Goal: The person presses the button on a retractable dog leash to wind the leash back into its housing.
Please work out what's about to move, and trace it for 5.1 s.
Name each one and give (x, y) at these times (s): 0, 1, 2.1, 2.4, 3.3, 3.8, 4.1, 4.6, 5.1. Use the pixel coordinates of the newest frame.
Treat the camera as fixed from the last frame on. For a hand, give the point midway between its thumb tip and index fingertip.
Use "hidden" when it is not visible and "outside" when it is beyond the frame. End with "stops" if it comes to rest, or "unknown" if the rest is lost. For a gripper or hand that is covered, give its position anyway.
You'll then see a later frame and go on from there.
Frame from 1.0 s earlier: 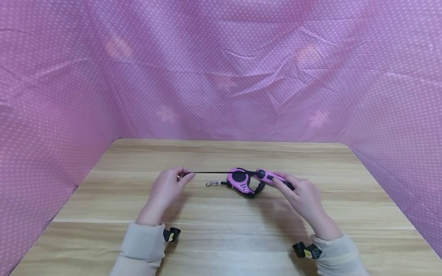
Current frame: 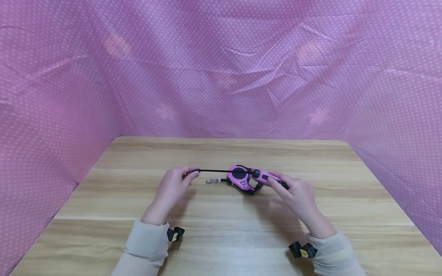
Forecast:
pink and black retractable dog leash: (267, 179) (263, 179) (260, 181) (258, 182) (256, 183) (254, 184) (253, 184) (251, 185) (250, 186)
left hand: (195, 170) (196, 172) (199, 175) (200, 175) (201, 174) (203, 175) (205, 176) (208, 178) (210, 179)
right hand: (266, 177) (263, 178) (259, 180) (258, 181) (256, 181) (254, 182) (252, 182) stops

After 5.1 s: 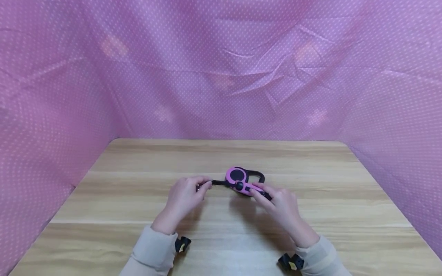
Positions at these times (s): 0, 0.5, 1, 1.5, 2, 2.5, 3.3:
pink and black retractable dog leash: (249, 189) (248, 190) (246, 193) (246, 194) (244, 197) (242, 201) (240, 202)
left hand: (209, 182) (212, 185) (216, 188) (217, 189) (215, 195) (211, 201) (208, 208)
right hand: (249, 187) (248, 187) (246, 190) (245, 192) (243, 194) (240, 199) (237, 209)

